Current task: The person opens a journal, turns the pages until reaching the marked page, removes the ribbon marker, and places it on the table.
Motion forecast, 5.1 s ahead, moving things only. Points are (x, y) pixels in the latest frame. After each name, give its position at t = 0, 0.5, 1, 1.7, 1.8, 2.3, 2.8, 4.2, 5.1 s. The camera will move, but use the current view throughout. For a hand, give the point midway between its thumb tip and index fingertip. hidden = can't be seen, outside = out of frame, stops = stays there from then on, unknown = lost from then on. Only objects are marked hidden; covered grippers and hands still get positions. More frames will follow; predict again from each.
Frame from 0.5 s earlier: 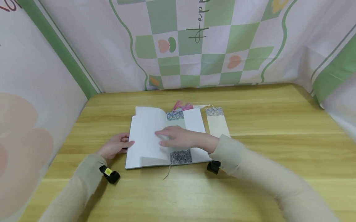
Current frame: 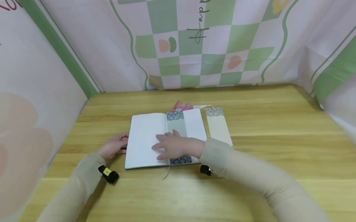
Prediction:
pale blue bookmark with lace ends: (177, 129) (177, 129) (177, 129) (179, 138) (178, 138) (178, 138) (178, 138) (179, 145) (212, 125)
right hand: (162, 153) (163, 155) (176, 130) (186, 120) (187, 120) (187, 120) (187, 120) (188, 123) (222, 99)

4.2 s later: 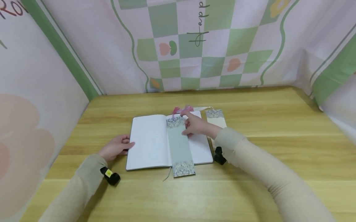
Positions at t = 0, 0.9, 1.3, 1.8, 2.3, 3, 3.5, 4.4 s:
pale blue bookmark with lace ends: (180, 146) (212, 126) (244, 115) (243, 130) (242, 131) (241, 131) (240, 125) (240, 125)
right hand: (188, 124) (221, 101) (254, 93) (252, 111) (248, 113) (248, 111) (210, 122) (196, 121)

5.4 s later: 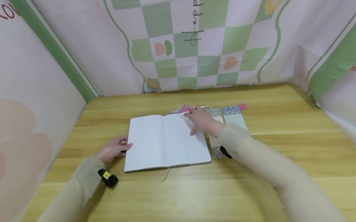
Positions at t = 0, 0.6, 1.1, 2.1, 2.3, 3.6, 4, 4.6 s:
right hand: (194, 124) (196, 131) (198, 133) (189, 124) (187, 121) (165, 161) (168, 159) (185, 133)

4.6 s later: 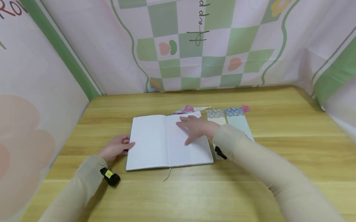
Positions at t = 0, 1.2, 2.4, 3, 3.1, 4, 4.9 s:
right hand: (188, 133) (192, 123) (192, 138) (182, 128) (178, 130) (162, 162) (181, 125)

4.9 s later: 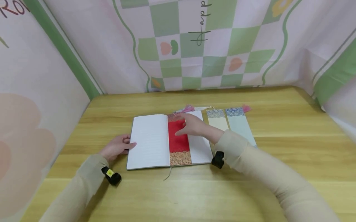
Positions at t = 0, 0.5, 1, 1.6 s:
red bookmark with gold lace ends: (179, 139) (178, 138) (179, 138) (187, 139)
right hand: (182, 125) (190, 117) (189, 120) (194, 115)

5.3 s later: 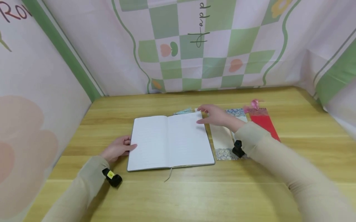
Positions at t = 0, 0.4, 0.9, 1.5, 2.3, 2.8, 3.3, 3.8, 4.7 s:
right hand: (205, 116) (200, 120) (200, 122) (199, 122) (197, 129) (189, 121) (169, 142) (168, 158) (188, 130)

